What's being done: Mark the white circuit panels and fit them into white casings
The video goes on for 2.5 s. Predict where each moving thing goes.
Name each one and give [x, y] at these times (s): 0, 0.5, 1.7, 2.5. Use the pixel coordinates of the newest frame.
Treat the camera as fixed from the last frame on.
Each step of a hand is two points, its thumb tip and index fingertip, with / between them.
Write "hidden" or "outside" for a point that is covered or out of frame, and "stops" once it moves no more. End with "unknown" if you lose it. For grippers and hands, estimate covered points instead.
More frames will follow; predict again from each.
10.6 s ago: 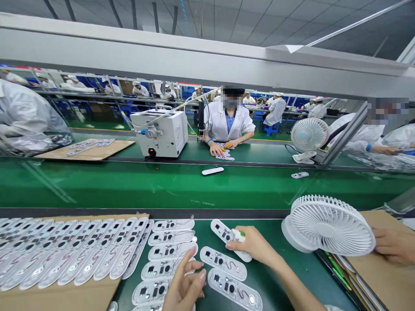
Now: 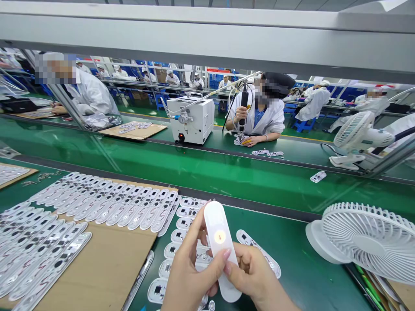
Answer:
green and white battery pack: hidden hidden [264, 249] [225, 243]
white oval circuit panel: [222, 251] [218, 258] [82, 265] [98, 238]
white oval circuit panel: [259, 253] [259, 253] [254, 250] [201, 247]
left hand: [228, 244]/[204, 207] [216, 239]/[205, 214] [100, 251]/[104, 235] [202, 253]/[196, 237]
right hand: [223, 265]/[210, 271] [214, 282]/[197, 295] [250, 250]/[254, 250] [220, 255]/[213, 233]

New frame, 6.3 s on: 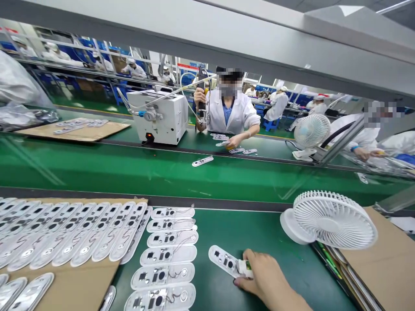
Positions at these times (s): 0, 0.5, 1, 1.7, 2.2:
green and white battery pack: [245, 269] [224, 269] [218, 257] hidden hidden
white oval circuit panel: [230, 264] [187, 282] hidden hidden hidden
right hand: [242, 281]/[245, 267] [207, 306]/[213, 270] [208, 277]/[200, 253] [190, 287]/outside [193, 294]/outside

